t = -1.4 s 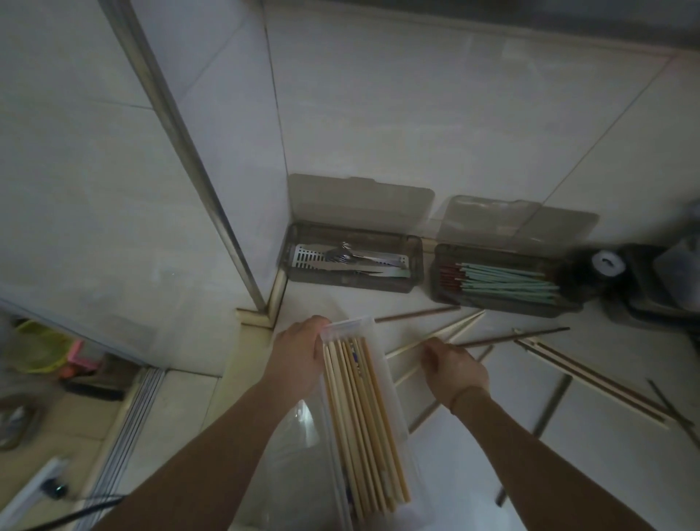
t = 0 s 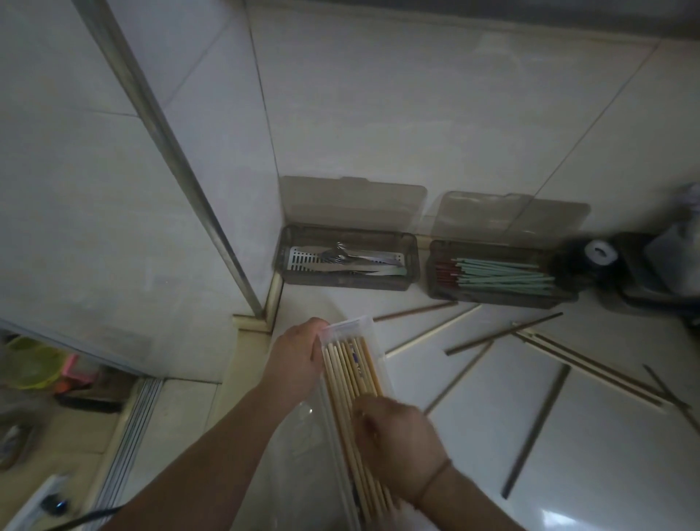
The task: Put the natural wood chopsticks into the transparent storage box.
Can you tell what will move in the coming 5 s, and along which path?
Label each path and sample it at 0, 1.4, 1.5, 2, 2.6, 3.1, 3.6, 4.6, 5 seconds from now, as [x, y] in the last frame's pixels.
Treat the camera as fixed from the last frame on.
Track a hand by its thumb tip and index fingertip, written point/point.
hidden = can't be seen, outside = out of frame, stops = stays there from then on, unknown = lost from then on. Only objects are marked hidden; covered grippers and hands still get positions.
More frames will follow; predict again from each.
clear plastic storage box: [363, 425] [357, 410] [365, 422] [363, 420] [367, 412] [373, 422] [362, 417] [363, 423] [374, 424]
pale wood chopstick: [433, 331] [370, 417] hidden hidden hidden hidden hidden hidden hidden
pale wood chopstick: hidden hidden hidden [589, 361] [585, 369] [480, 367] [350, 415] hidden hidden
pale wood chopstick: hidden hidden hidden hidden hidden [589, 359] [589, 359] [590, 362] [538, 337]
right hand: [356, 419]/[354, 416] [372, 439]/[359, 430] [446, 403]/[434, 400] [602, 358]/[591, 359] [593, 383]/[580, 374] [485, 399]/[464, 388] [348, 453]/[341, 422] [602, 366]/[593, 363] [499, 369]/[493, 364]

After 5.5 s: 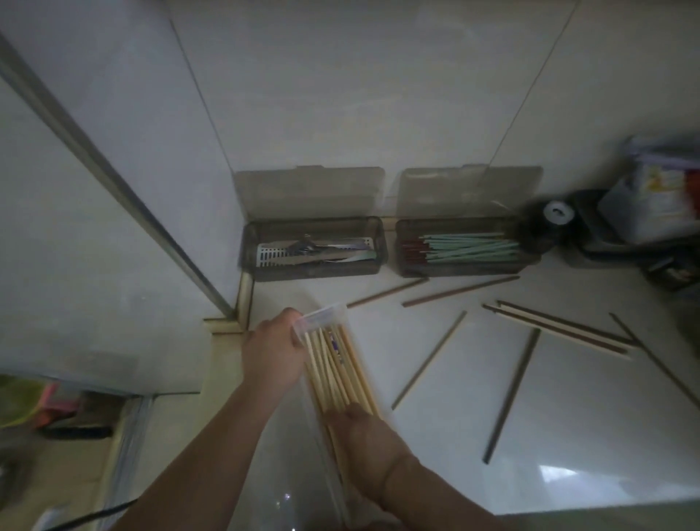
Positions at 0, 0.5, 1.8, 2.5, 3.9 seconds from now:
pale wood chopstick: [558, 327] [566, 328] [470, 310] [347, 405] hidden
pale wood chopstick: hidden hidden [562, 332] [562, 332] [344, 390]
right hand: [349, 448]/[327, 418] [569, 336]/[558, 331] [473, 321]/[471, 316] [413, 372]/[398, 369] [352, 416]/[331, 392]

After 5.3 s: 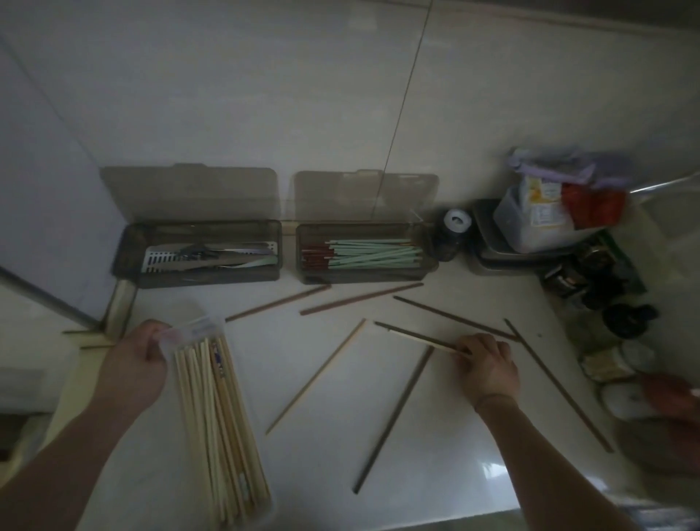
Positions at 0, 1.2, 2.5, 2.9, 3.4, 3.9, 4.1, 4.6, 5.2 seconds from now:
pale wood chopstick: [448, 348] [195, 428] hidden hidden hidden hidden hidden hidden hidden
tan wood chopstick: [316, 376] [316, 376] [197, 434] hidden hidden hidden hidden hidden hidden
dark brown chopstick: [362, 298] [362, 298] [362, 298] [362, 298] [348, 306] [184, 379] [213, 417] [212, 435] [212, 435]
dark brown chopstick: [393, 419] [393, 419] [393, 419] [393, 419] [393, 419] [393, 419] [393, 419] [393, 419] [289, 403]
right hand: [460, 363]/[460, 354] [222, 452]/[210, 437] [199, 426]/[178, 405] [211, 387]/[209, 392] [350, 310]/[340, 303] [190, 384]/[162, 367] [209, 430]/[198, 396] [366, 389]/[383, 384] [310, 375]/[295, 370]

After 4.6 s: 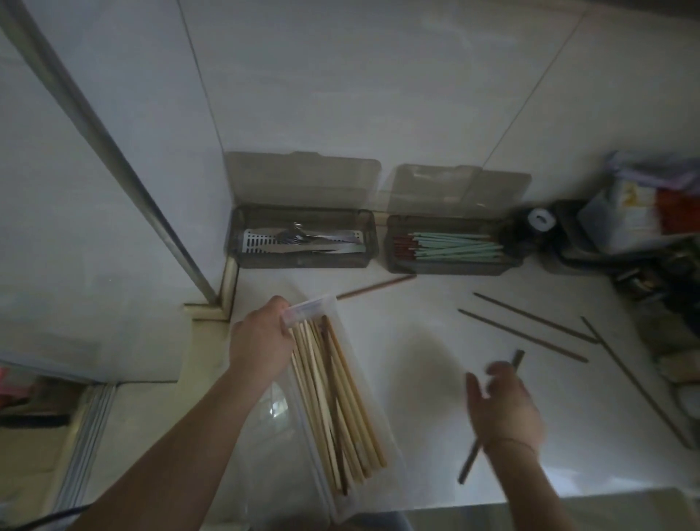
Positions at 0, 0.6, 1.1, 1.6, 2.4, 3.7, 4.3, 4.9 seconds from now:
clear plastic storage box: [339, 402] [339, 402] [331, 399] [337, 398] [336, 397] [374, 390] [382, 388] [385, 390]
dark brown chopstick: [490, 417] [440, 378] [331, 397] hidden hidden hidden hidden hidden
dark brown chopstick: [376, 287] [376, 287] [376, 287] [375, 289] [329, 382] hidden hidden hidden
dark brown chopstick: [523, 335] [523, 335] [523, 335] [523, 335] [523, 335] [385, 374] [443, 286] [428, 292]
left hand: [283, 317]/[291, 315] [285, 317]/[292, 319] [284, 316]/[293, 315] [280, 318]/[291, 312] [286, 315]/[292, 316] [335, 303]/[335, 312] [339, 314]/[331, 295] [300, 400]/[265, 381]
right hand: [470, 373]/[484, 371] [446, 355]/[437, 349] [327, 384]/[318, 371] [380, 291]/[372, 278] [329, 422]/[317, 402] [410, 395]/[395, 386] [409, 313]/[398, 305] [452, 305]/[450, 299]

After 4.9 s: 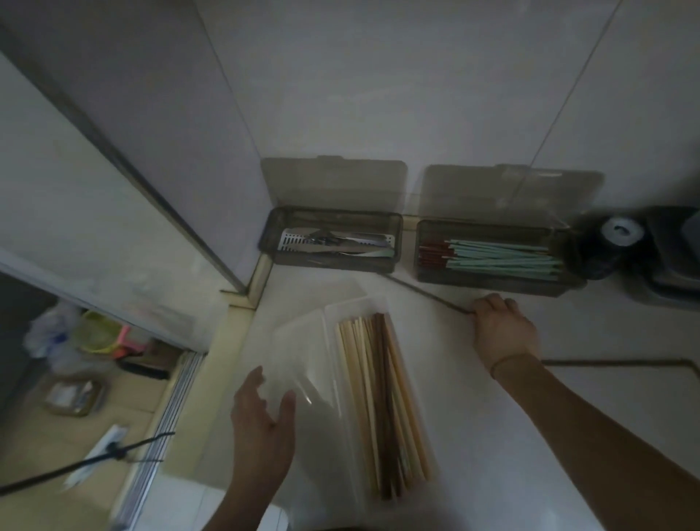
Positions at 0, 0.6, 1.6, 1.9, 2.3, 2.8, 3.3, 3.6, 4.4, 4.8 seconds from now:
clear plastic storage box: [381, 403] [377, 395] [409, 402] [408, 402] [410, 401] [420, 401] [421, 399] [431, 403] [437, 403] [430, 387]
dark brown chopstick: [454, 307] [380, 390] hidden hidden hidden hidden hidden hidden hidden hidden
dark brown chopstick: [616, 362] [616, 362] [571, 363] [416, 411] [422, 404] hidden hidden hidden hidden hidden
dark brown chopstick: outside outside outside outside outside outside outside [664, 375] hidden hidden
left hand: [290, 393]/[264, 369] [278, 381]/[282, 379] [307, 370]/[310, 364] [318, 366]/[321, 363] [318, 365]/[322, 362] [320, 365]/[322, 357] [324, 360]/[330, 355] [332, 363]/[334, 353] [400, 381]/[411, 363] outside/[495, 467]
right hand: [482, 324]/[481, 317] [366, 423]/[362, 403] [572, 351]/[576, 354] [423, 389]/[408, 369] [421, 388]/[417, 363] [575, 376]/[574, 370] outside [670, 373]/[671, 357] [529, 378]/[500, 369] [473, 316]/[473, 303]

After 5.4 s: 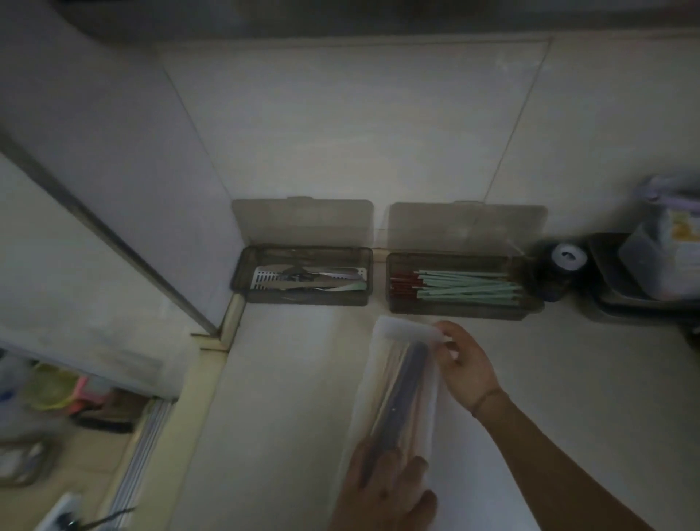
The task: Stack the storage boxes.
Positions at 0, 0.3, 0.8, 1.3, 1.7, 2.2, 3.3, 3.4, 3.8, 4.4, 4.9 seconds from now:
clear plastic storage box: [394, 411] [329, 420] [326, 430] stops
gray lidded box with metal cutlery: [304, 276] [304, 276] [304, 276] [293, 271] [293, 269] [285, 265] [301, 272] [302, 274] [302, 274] [313, 297] [341, 327]
gray lidded box with green chopsticks: [463, 286] [463, 286] [463, 286] [463, 286] [463, 286] [446, 282] [460, 283] stops
left hand: [417, 500]/[420, 493] [260, 498]/[277, 450] [261, 313]/[268, 300] [273, 299]/[274, 292] [261, 308]/[262, 305] [361, 263]/[361, 261] [359, 299]/[354, 285] [347, 315]/[339, 288] [320, 324]/[325, 309] [280, 307]/[258, 283] [285, 314]/[275, 303]
right hand: [433, 339]/[427, 331] [398, 427]/[403, 384] [338, 245]/[351, 225] [324, 225]/[335, 203] [336, 292]/[330, 287] [465, 248]/[482, 230] [521, 305]/[533, 302] [520, 298]/[526, 307] [520, 307]/[521, 318] [374, 303]/[378, 316] [408, 367]/[410, 375]

